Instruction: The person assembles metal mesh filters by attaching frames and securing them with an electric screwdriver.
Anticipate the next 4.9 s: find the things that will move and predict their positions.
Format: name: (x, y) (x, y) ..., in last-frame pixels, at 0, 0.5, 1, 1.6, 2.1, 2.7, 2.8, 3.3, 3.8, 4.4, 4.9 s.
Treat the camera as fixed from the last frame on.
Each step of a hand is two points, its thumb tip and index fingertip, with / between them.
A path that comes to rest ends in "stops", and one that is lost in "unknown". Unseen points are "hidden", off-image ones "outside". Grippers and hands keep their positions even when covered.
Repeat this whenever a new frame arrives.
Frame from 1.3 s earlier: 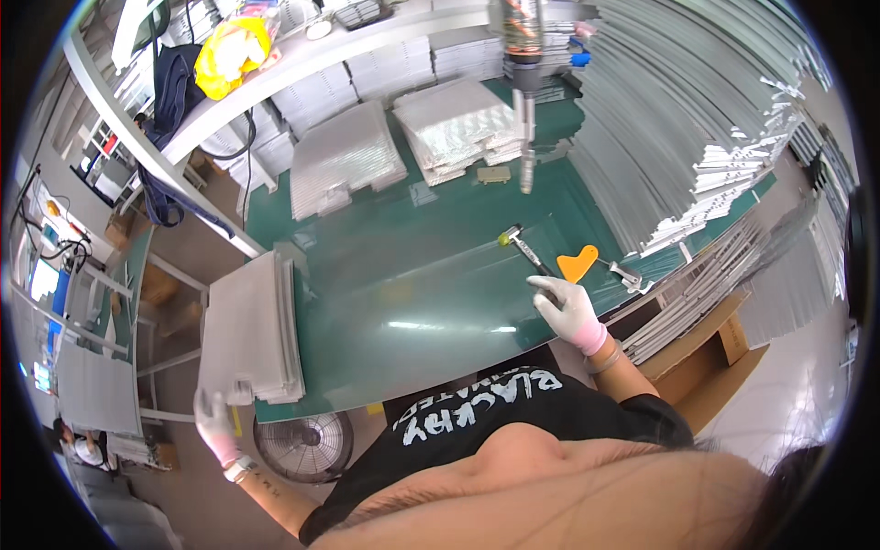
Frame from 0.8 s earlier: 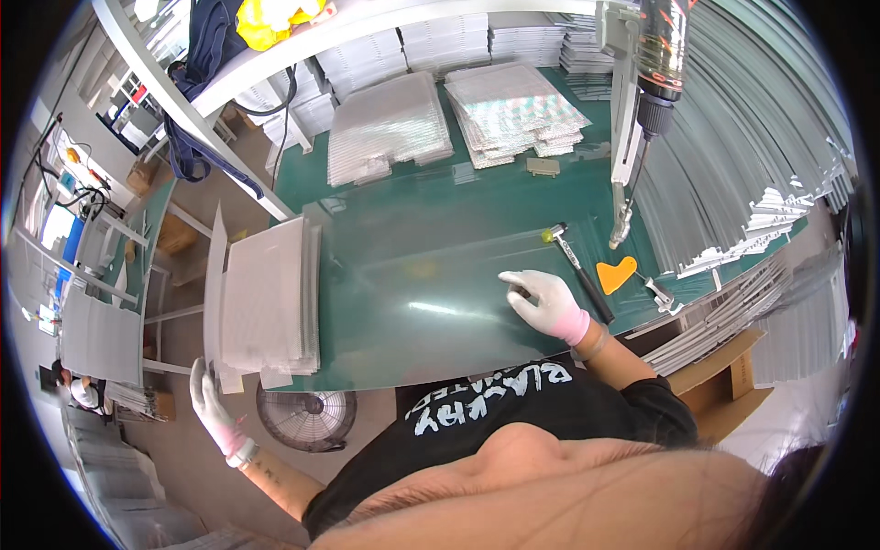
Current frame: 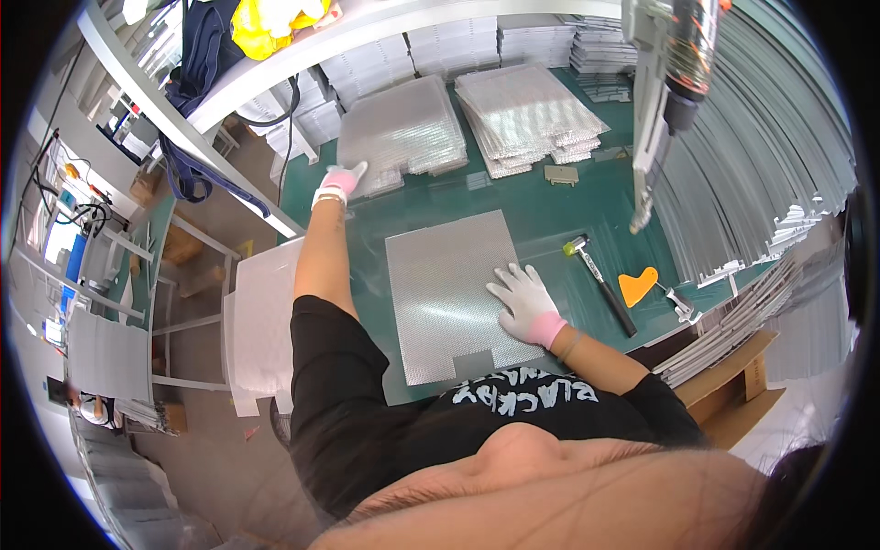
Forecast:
notched expanded metal mesh sheet: (400, 131) (403, 105) (415, 124) (422, 121) (415, 100) (453, 245) (451, 267) (466, 288) (467, 287) (481, 289) (481, 289)
notched expanded metal mesh sheet: (527, 110) (527, 110) (527, 110) (527, 110) (527, 110) (527, 110) (527, 110) (527, 110) (527, 110) (547, 128) (549, 129)
left hand: (376, 153)/(357, 152) (350, 128)/(334, 124) (367, 154)/(357, 152) (360, 139)/(354, 131) (357, 133)/(343, 121) (370, 320)/(384, 302) (409, 343)/(408, 325) (431, 326)/(400, 299) (433, 328)/(400, 300) (464, 325)/(463, 318) (474, 322)/(473, 317)
right hand: (513, 310)/(502, 283) (513, 307)/(504, 280) (494, 223)/(493, 196) (462, 130)/(474, 117) (476, 116)/(494, 76) (545, 288)/(548, 252) (547, 317)/(548, 283) (525, 328)/(533, 292) (524, 327)/(533, 292) (533, 152)/(560, 139) (566, 157)/(603, 114)

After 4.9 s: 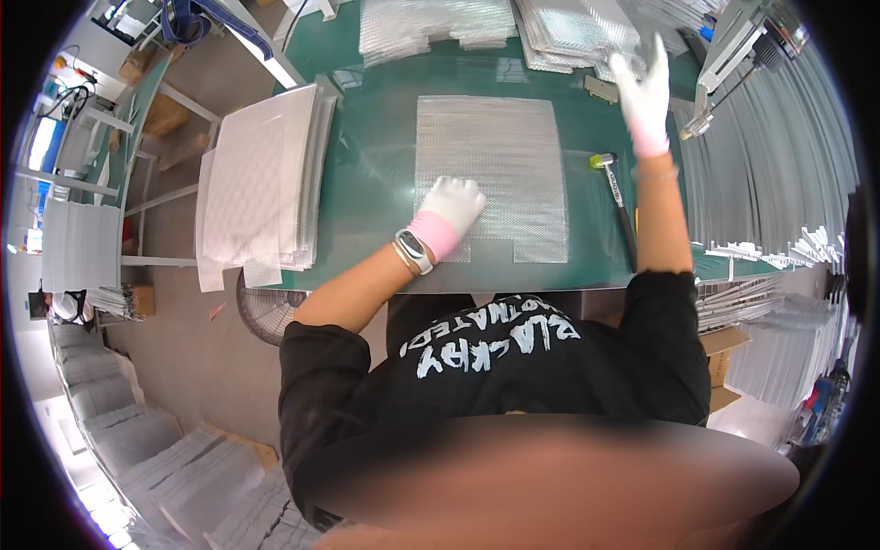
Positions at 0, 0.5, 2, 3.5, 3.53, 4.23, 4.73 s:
notched expanded metal mesh sheet: (605, 27) (517, 131) (507, 196) (495, 215) stops
small gray metal plate: (601, 89) (601, 89) (604, 91) (497, 343) (498, 342) (505, 308) (502, 308)
left hand: (469, 212)/(470, 207) (437, 213)/(433, 180) (450, 240)/(454, 203) (438, 290)/(445, 284) (437, 291)/(444, 284) (479, 304)/(482, 296) (480, 297)/(491, 302)
right hand: (611, 63)/(659, 39) (585, 238)/(615, 195) (599, 97)/(618, 88) (487, 321)/(495, 298) (490, 322)/(496, 296) (513, 294)/(510, 290) (523, 290)/(514, 293)

